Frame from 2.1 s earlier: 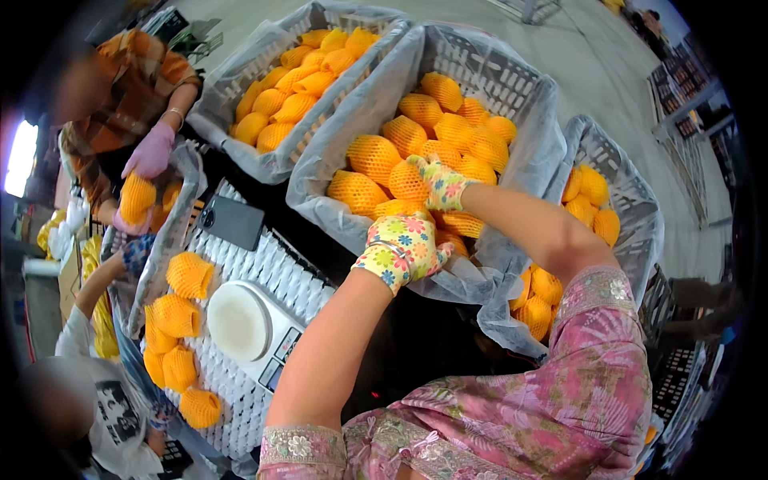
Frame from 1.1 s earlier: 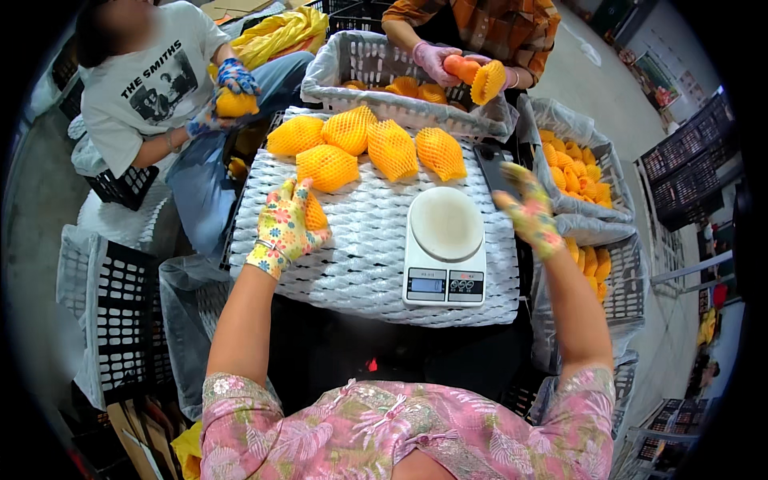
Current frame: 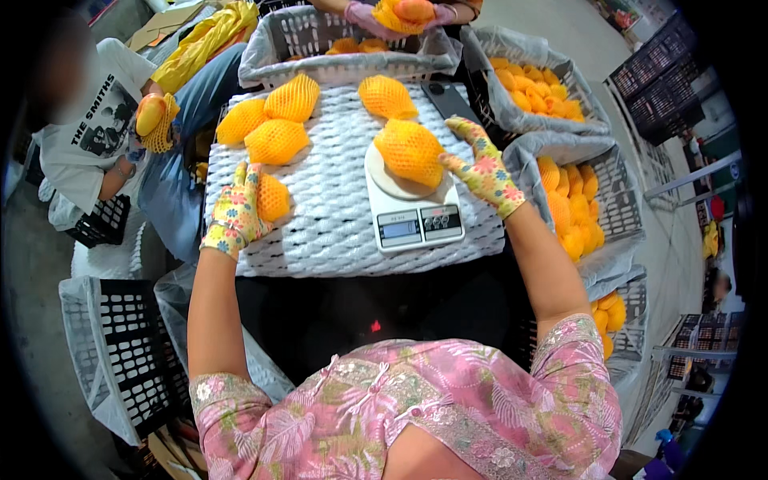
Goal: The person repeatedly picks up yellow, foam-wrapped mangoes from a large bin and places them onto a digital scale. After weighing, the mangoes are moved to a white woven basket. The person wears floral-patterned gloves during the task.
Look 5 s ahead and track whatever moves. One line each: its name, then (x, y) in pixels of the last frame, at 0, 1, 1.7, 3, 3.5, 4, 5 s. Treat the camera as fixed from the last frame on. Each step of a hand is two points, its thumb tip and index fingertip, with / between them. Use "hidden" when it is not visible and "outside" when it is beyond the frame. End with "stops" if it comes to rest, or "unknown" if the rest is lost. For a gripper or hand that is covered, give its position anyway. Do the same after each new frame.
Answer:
yellow foam-wrapped mango: (266, 198) (340, 156) (406, 152) stops
yellow foam-wrapped mango: (409, 152) (411, 125) (572, 249) hidden hidden hidden hidden
left hand: (269, 226)/(256, 163) (346, 186)/(320, 125) (306, 159)/(292, 135) (336, 174)/(325, 158) (334, 175)/(325, 158) (331, 175)/(325, 158) (328, 178)/(325, 160)
right hand: (442, 159)/(448, 124) (408, 148)/(415, 112) (576, 245)/(579, 233) (459, 171)/(440, 120) (429, 181)/(403, 126) (430, 183)/(407, 124) (415, 179)/(380, 120)

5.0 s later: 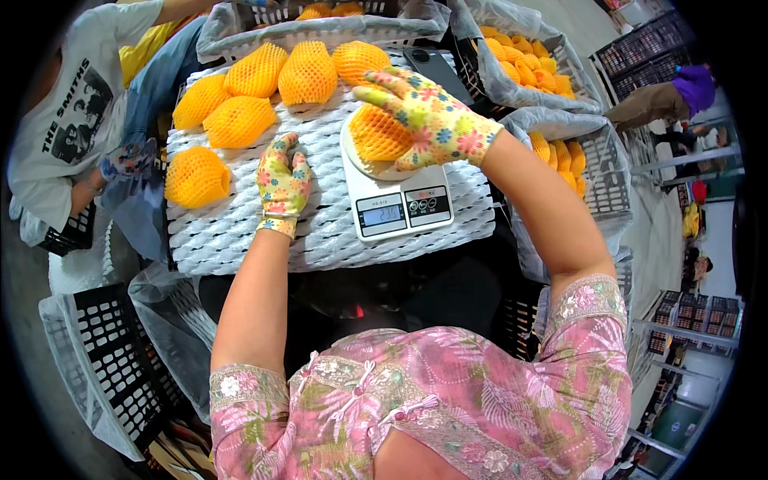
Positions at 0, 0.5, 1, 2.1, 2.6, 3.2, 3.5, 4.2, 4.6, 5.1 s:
yellow foam-wrapped mango: (383, 131) (425, 107) (571, 230) (557, 234) stops
yellow foam-wrapped mango: (307, 73) (307, 73) (307, 73) (312, 68) (324, 79) (395, 134) stops
left hand: (298, 157)/(295, 137) (294, 155)/(290, 136) (287, 157)/(286, 138) (334, 94)/(307, 52) (334, 101)/(311, 66) (375, 147)/(349, 95) (314, 149)/(307, 123) (320, 146)/(315, 118) (315, 146)/(308, 117) (320, 144)/(314, 116)
right hand: (397, 157)/(358, 91) (424, 141)/(412, 78) (560, 219)/(580, 202) (520, 229)/(538, 201) (520, 223)/(539, 201) (522, 220)/(539, 199) (523, 220)/(542, 200) (529, 218)/(548, 200) (527, 216)/(546, 201) (533, 211)/(559, 184)

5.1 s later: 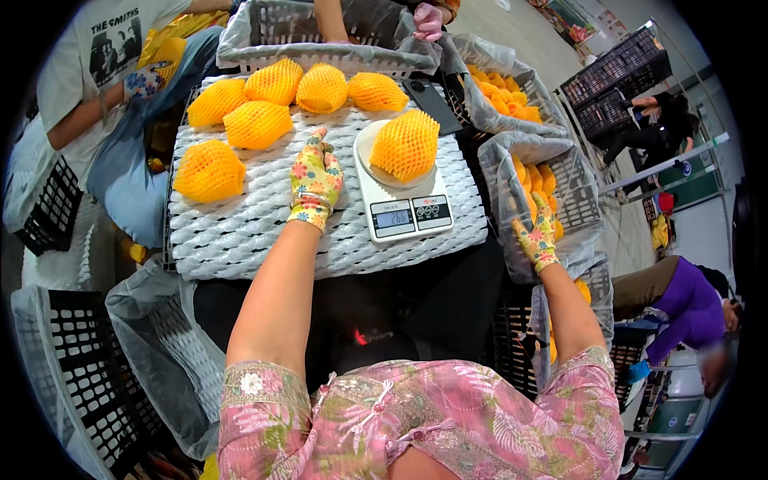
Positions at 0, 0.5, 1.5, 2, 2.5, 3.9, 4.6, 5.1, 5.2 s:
yellow foam-wrapped mango: (404, 146) (389, 132) (540, 245) (587, 326) (548, 314) (545, 326) (547, 332) (553, 323) (553, 323)
yellow foam-wrapped mango: hidden hidden hidden (528, 306) (528, 306) (530, 301) (519, 312) (558, 307) (570, 305)
left hand: (327, 157)/(324, 130) (319, 160)/(316, 136) (302, 159)/(300, 151) (288, 153)/(286, 131) (283, 150)/(278, 127) (527, 330)/(524, 315) (517, 326)/(523, 303) (558, 312)/(570, 300) (570, 310)/(582, 297)
right hand: (514, 221)/(535, 194) (366, 140)/(386, 119) (551, 264)/(520, 227) (598, 320)/(594, 318) (541, 312)/(548, 312) (532, 315)/(528, 306) (522, 314)/(520, 310) (501, 309)/(500, 292) (503, 309)/(501, 293)

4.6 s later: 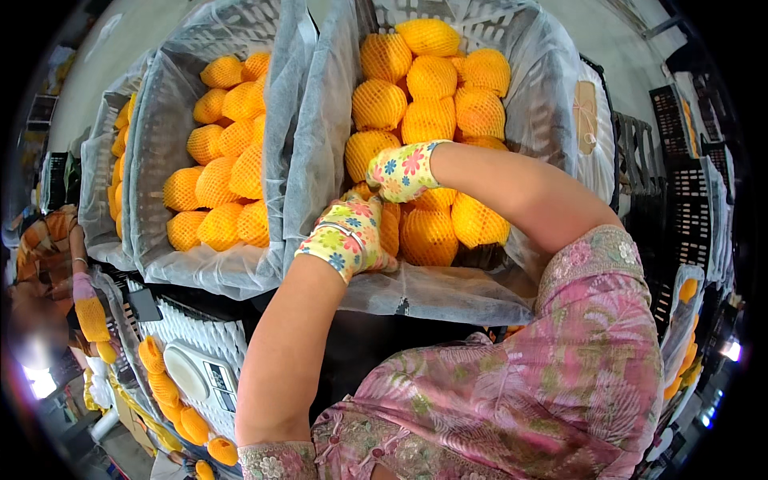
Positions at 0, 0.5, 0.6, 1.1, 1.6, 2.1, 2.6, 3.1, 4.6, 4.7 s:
yellow foam-wrapped mango: (433, 194) (423, 178) stops
yellow foam-wrapped mango: (378, 226) (372, 205) (374, 186) (375, 243) (379, 238) (383, 236) (397, 249) hidden hidden hidden
yellow foam-wrapped mango: (370, 155) (370, 155) (370, 155) (370, 155) (367, 167) (370, 176) stops
yellow foam-wrapped mango: (378, 104) (378, 104) (378, 104) (378, 104) (378, 104) (378, 104) (373, 108) (370, 128) (362, 132) (362, 132)
yellow foam-wrapped mango: (428, 37) (428, 37) (428, 37) (428, 37) (428, 37) (428, 37) (428, 37) (428, 37) (394, 26) (389, 30)
left hand: (387, 258)/(371, 203) (371, 232)/(368, 167) (369, 223)/(367, 145) (368, 254)/(370, 207) (370, 254)/(373, 212) (376, 249)/(382, 202) (411, 229)/(388, 207) (414, 223)/(391, 199) (417, 226)/(395, 205) (417, 226)/(395, 206)
right hand: (390, 204)/(391, 190) (381, 211)/(361, 196) (380, 213)/(361, 198) (365, 230)/(358, 221) (375, 164)/(370, 131) (376, 182)/(381, 165) (386, 126)/(375, 85) (383, 153)/(369, 104) (413, 29)/(424, 12) (407, 26)/(419, 16)

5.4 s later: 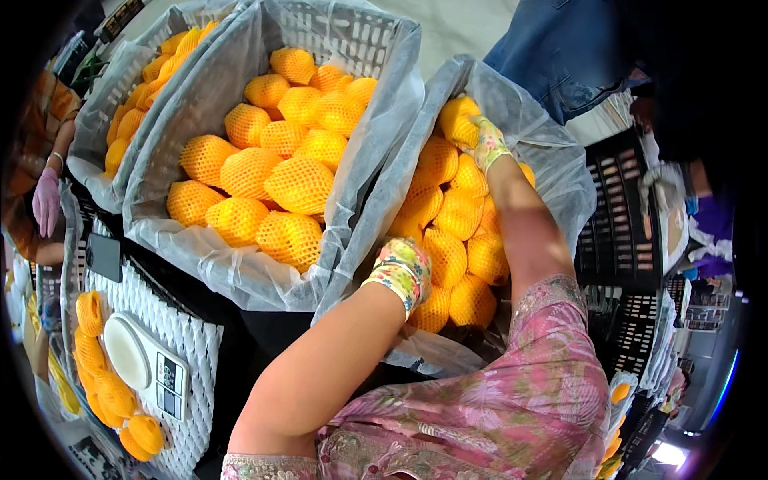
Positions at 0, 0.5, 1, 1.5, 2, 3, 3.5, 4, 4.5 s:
yellow foam-wrapped mango: (406, 233) (404, 261) hidden hidden hidden hidden hidden hidden hidden
yellow foam-wrapped mango: (461, 121) (459, 156) hidden hidden hidden hidden hidden hidden hidden
yellow foam-wrapped mango: (115, 395) (115, 395) (115, 395) (115, 395) (112, 378) (128, 325) (128, 325) (126, 326) (130, 289)
yellow foam-wrapped mango: (146, 433) (146, 433) (146, 433) (148, 428) (154, 415) (152, 409) (154, 412) (155, 412) (115, 369)
left hand: (429, 288)/(411, 264) (355, 293)/(362, 252) (209, 402)/(185, 382) (159, 414)/(128, 417) (175, 422)/(135, 408) (170, 421)/(133, 408) (171, 426)/(129, 404) (173, 423)/(131, 410) (133, 383)/(92, 368)
right hand: (469, 113)/(466, 114) (430, 251)/(417, 209) (416, 274)/(419, 227) (166, 299)/(149, 276) (126, 399)/(103, 360) (133, 292)/(138, 276) (129, 281)/(141, 274) (119, 370)/(87, 319) (120, 352)/(99, 284)

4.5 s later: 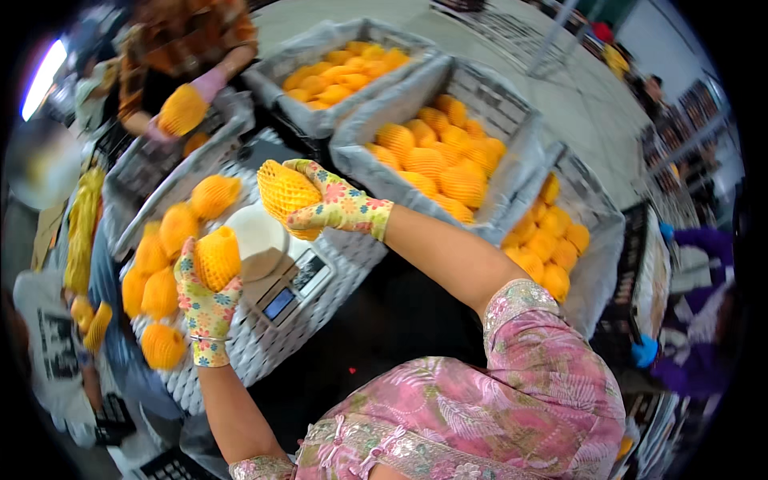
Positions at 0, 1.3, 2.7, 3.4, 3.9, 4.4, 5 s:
yellow foam-wrapped mango: (289, 198) hidden (455, 187) hidden hidden hidden hidden
yellow foam-wrapped mango: (217, 257) (250, 245) (550, 247) hidden hidden hidden hidden
yellow foam-wrapped mango: hidden hidden hidden (187, 283) (187, 266) (243, 240) (241, 247)
left hand: (233, 279)/(193, 239) (231, 306)/(204, 292) (206, 312)/(198, 299) (205, 329)/(182, 319) (209, 266)/(169, 257) (263, 255)/(220, 217) (217, 298)/(201, 283)
right hand: (294, 222)/(288, 168) (479, 162)/(490, 135) (556, 225)/(544, 223) (539, 272)/(545, 262) (407, 199)/(400, 181) (353, 226)/(346, 211) (302, 249)/(272, 225)

